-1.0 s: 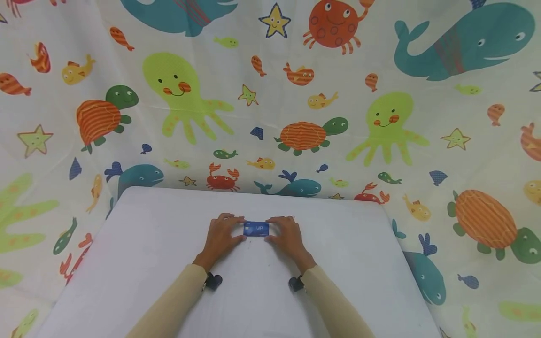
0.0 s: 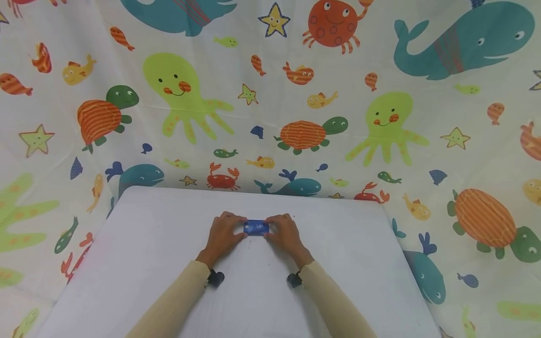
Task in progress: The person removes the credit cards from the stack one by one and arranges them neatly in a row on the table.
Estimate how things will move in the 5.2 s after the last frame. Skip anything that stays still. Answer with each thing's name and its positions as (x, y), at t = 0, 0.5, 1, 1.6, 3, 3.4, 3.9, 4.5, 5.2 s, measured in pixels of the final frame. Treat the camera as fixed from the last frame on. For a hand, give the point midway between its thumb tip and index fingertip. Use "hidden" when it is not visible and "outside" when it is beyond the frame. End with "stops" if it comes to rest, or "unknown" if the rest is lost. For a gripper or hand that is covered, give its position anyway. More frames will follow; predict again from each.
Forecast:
dark blue credit card: (256, 226) (256, 226) (253, 227) (247, 232) (223, 245) (215, 246) (206, 248) (196, 251) (186, 254)
left hand: (242, 228) (242, 227) (239, 229) (231, 234) (205, 246) (198, 248) (188, 251) (178, 255) (168, 258)
right hand: (259, 228) (259, 228) (257, 230) (251, 234) (226, 247) (219, 249) (210, 252) (200, 254) (189, 257)

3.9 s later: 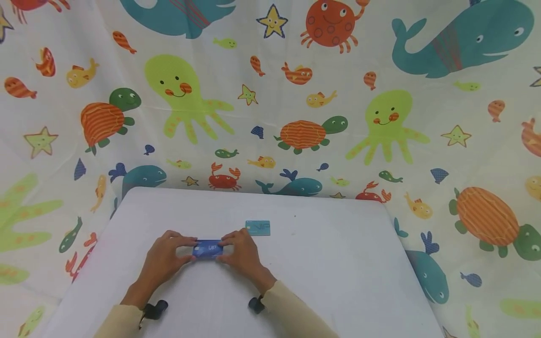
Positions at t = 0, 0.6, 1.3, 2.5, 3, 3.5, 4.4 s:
dark blue credit card: (207, 248) (199, 251) (190, 253) (184, 258) (185, 259) (179, 259) (179, 259)
left hand: (190, 250) (179, 254) (170, 258) (166, 262) (168, 258) (176, 251) (199, 241)
right hand: (211, 252) (201, 254) (190, 257) (185, 260) (189, 258) (198, 252) (221, 243)

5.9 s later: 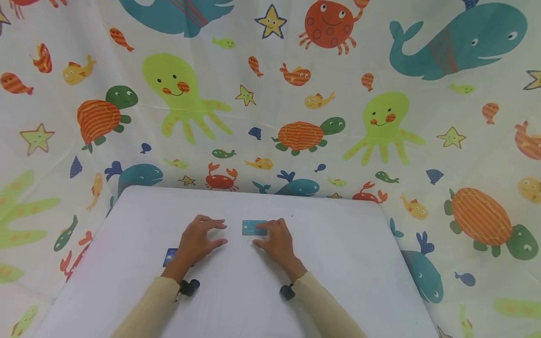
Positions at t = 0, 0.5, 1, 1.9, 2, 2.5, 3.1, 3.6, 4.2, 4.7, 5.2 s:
teal credit card: (254, 227) (254, 227) (254, 227) (254, 227) (255, 227) (254, 226) (252, 228) (251, 236) (247, 240) (241, 243) (235, 246)
left hand: (221, 233) (228, 232) (233, 231) (240, 228) (240, 228) (240, 228) (237, 230) (236, 237) (231, 242) (226, 245) (219, 249)
right hand: (250, 234) (255, 232) (258, 230) (257, 228) (257, 228) (257, 227) (255, 230) (254, 238) (249, 242) (244, 245) (238, 249)

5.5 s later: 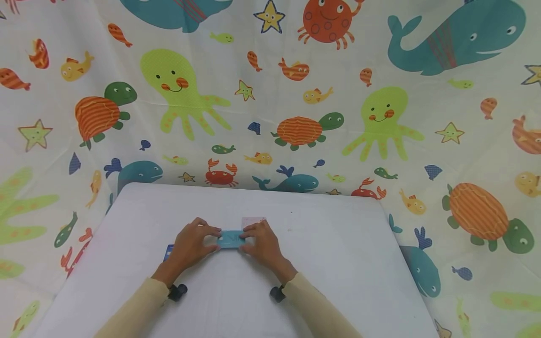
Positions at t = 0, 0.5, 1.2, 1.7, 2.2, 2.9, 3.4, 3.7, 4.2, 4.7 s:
teal credit card: (230, 239) (226, 241) (221, 246) (215, 250) (212, 251) (211, 252) (212, 252) (213, 253) stops
left hand: (215, 241) (211, 244) (204, 248) (198, 251) (194, 253) (194, 254) (195, 254) (195, 252) (202, 245) (212, 239)
right hand: (234, 241) (230, 245) (224, 249) (218, 253) (214, 254) (214, 255) (214, 255) (216, 253) (228, 243) (238, 237)

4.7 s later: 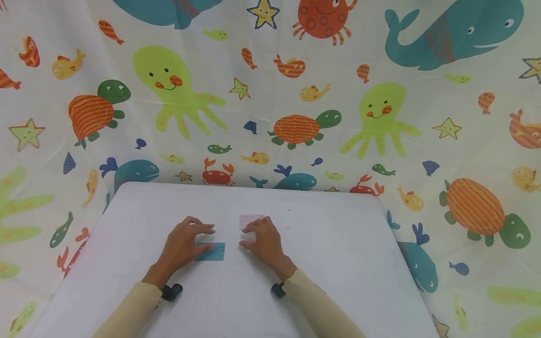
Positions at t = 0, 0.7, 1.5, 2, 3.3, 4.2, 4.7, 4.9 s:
left hand: (209, 238) (222, 232) (230, 228) (233, 226) stops
right hand: (236, 236) (247, 231) (254, 226) stops

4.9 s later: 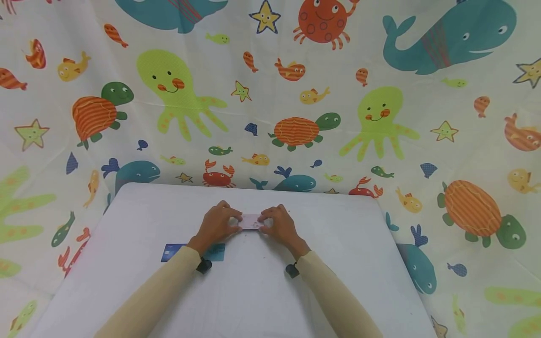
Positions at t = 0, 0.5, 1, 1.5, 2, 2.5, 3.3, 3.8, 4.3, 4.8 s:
pale pink credit card: (250, 222) (249, 223) (249, 225) (248, 230) (246, 237) (244, 244) (241, 248) stops
left hand: (237, 224) (236, 225) (236, 227) (235, 231) (233, 239) (230, 246) (227, 250) stops
right hand: (253, 224) (252, 225) (253, 228) (252, 233) (250, 241) (248, 247) (245, 250) stops

